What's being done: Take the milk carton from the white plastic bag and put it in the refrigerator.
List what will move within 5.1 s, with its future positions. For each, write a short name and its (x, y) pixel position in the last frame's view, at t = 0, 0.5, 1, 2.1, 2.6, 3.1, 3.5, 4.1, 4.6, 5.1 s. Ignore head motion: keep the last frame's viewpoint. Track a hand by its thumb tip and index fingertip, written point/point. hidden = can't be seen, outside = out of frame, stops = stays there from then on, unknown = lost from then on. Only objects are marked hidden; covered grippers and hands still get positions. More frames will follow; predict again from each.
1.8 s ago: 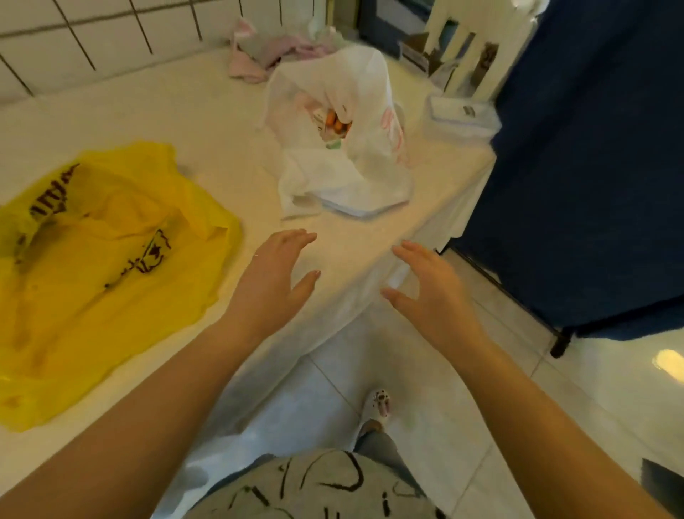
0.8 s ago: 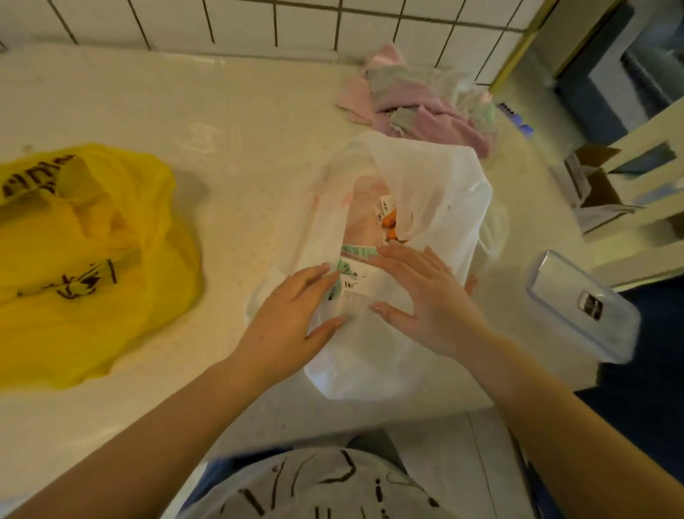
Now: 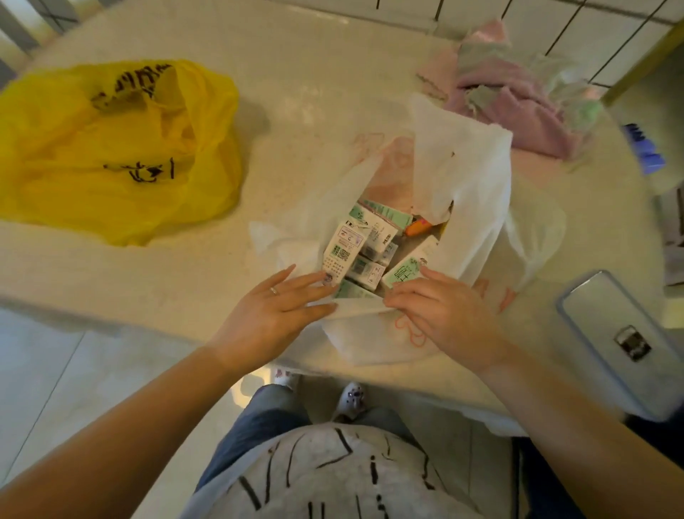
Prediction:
white plastic bag: (411, 241) (405, 235) (400, 231) (397, 237) (397, 237) (397, 237) (397, 237) (397, 237) hidden hidden
small white and green milk carton: (342, 253) (342, 253) (349, 251) (330, 142) (286, 174) (286, 182) (298, 186) outside hidden hidden
small white and green milk carton: (372, 228) (372, 228) (372, 228) (372, 228) (358, 224) (366, 222) (390, 184) outside hidden hidden
left hand: (313, 316)/(329, 303) (319, 315)/(328, 274) (333, 277)/(332, 229) (312, 145)/(291, 113) (283, 178)/(248, 135) (285, 187)/(257, 144) (299, 190)/(266, 143) outside unknown
right hand: (406, 307)/(390, 298) (381, 290)/(376, 257) (341, 249)/(347, 204) (355, 164)/(378, 134) (349, 234)/(359, 202) (366, 235)/(382, 195) (376, 215)/(401, 169) outside unknown

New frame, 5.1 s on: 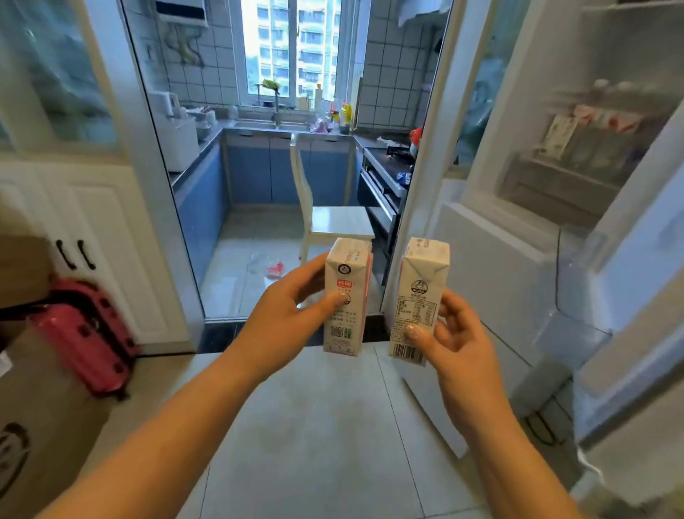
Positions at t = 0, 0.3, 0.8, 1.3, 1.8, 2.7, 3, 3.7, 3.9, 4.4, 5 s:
small white and green milk carton: (347, 296) (358, 220) (427, 170) (526, 148) (580, 150) (588, 158) (591, 161) (591, 159) (591, 157) stops
small white and green milk carton: (419, 301) (411, 232) (473, 179) (556, 142) (602, 148) (606, 162) stops
left hand: (341, 290)/(345, 250) (355, 203)/(357, 178) (417, 152)/(422, 130) (510, 129)/(520, 112) (572, 129)/(581, 111) (573, 159)/(585, 115) (565, 167)/(585, 123) (564, 167)/(583, 124) (564, 165)/(581, 124) (551, 163)/(564, 143) (474, 241)/(495, 234)
right hand: (406, 332)/(426, 291) (401, 246)/(414, 222) (453, 180)/(471, 169) (533, 145)/(554, 130) (582, 148)/(598, 136) (585, 159)/(608, 145) (584, 160)/(609, 143) (582, 159)/(605, 140) (581, 155)/(607, 133) (574, 170)/(596, 153) (486, 249)/(516, 244)

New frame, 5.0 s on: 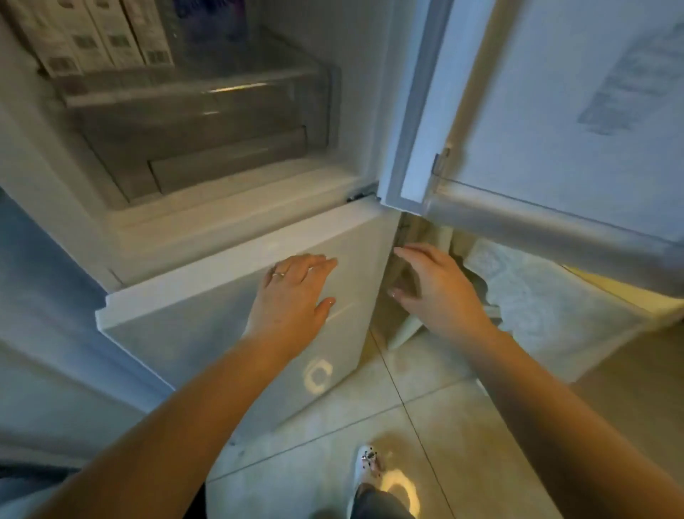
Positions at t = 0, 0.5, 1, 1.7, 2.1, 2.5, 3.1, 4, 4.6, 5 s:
left hand: (329, 299)/(329, 260) (593, 406)/(600, 368) outside outside outside outside outside outside outside outside
right hand: (387, 288)/(393, 242) (652, 447)/(663, 403) outside outside outside outside outside outside outside outside

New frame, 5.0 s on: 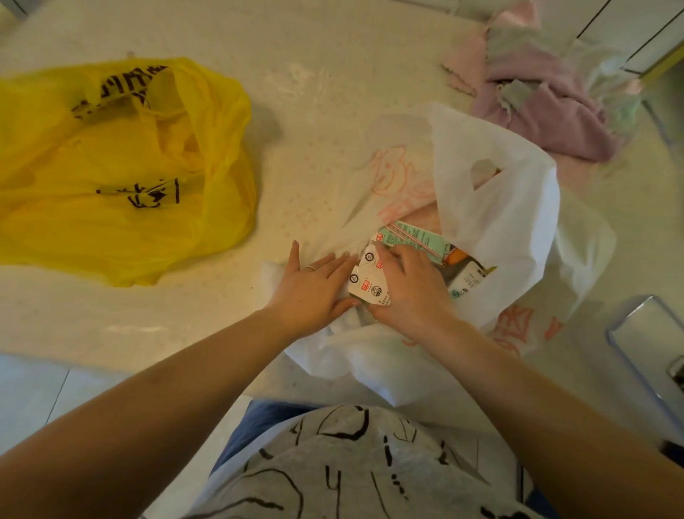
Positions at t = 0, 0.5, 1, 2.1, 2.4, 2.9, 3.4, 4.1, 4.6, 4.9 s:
small white and green milk carton: (369, 286) (388, 265) (404, 277) hidden hidden hidden hidden hidden hidden hidden
small white and green milk carton: (375, 260) (408, 248) (427, 261) outside hidden hidden hidden hidden hidden hidden
left hand: (361, 297)/(355, 250) (385, 271)/(378, 230) (407, 294)/(393, 237) outside unknown
right hand: (363, 298)/(379, 236) (377, 285)/(418, 221) (423, 284)/(421, 227) (23, 360)/outside unknown

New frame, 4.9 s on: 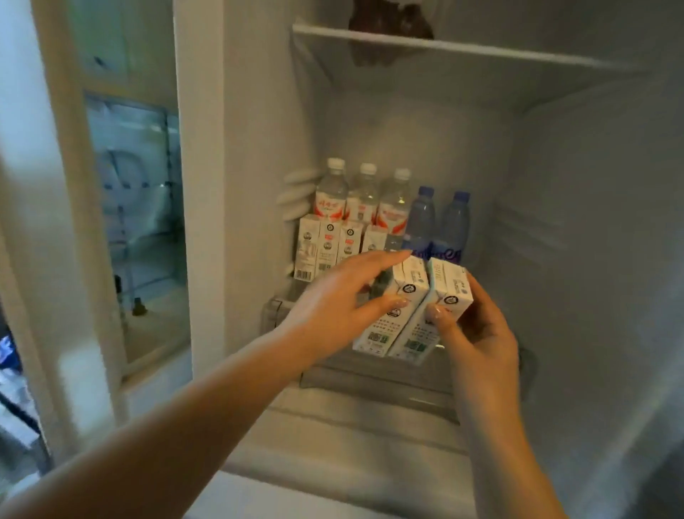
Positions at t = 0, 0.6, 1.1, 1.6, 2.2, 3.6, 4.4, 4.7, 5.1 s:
small white and green milk carton: (393, 306) (402, 271) (397, 277) (394, 269) (392, 265) hidden hidden hidden hidden
small white and green milk carton: (434, 310) (428, 277) (421, 281) (418, 273) (414, 267) hidden hidden hidden hidden
left hand: (403, 298)/(412, 246) (409, 264)/(415, 237) (395, 293)/(407, 241) (384, 302)/(399, 237) (388, 284)/(399, 226) unknown
right hand: (430, 309)/(454, 268) (426, 268)/(437, 243) (408, 300)/(433, 238) (407, 288)/(422, 242) (405, 278)/(414, 242) unknown

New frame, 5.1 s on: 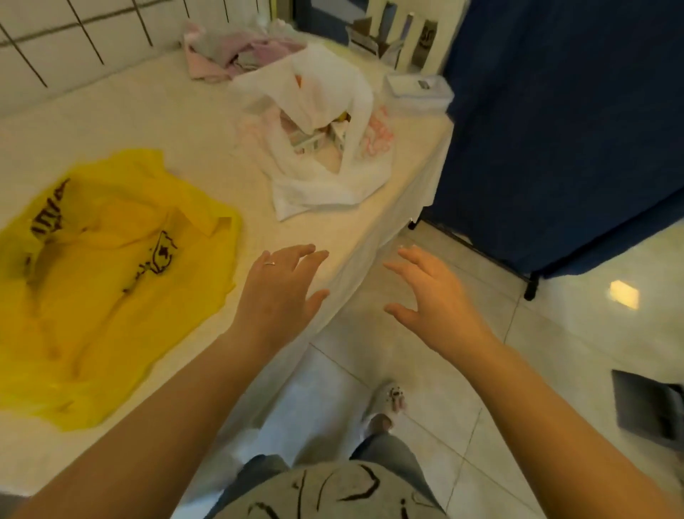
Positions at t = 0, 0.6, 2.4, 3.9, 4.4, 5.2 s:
white plastic bag: (318, 134) (318, 134) (337, 134) (356, 109) stops
small white and green milk carton: (340, 134) (340, 134) (340, 134) (340, 134) (330, 107) (298, 127)
left hand: (326, 293)/(319, 253) (334, 164)/(316, 138) (388, 84)/(373, 74) (383, 88)/(347, 88) (370, 81)/(344, 81) (333, 94)/(303, 96)
right hand: (383, 306)/(384, 257) (381, 136)/(366, 111) (338, 61)/(325, 72) (359, 72)/(342, 71) (351, 89)/(336, 82) (342, 93)/(317, 64)

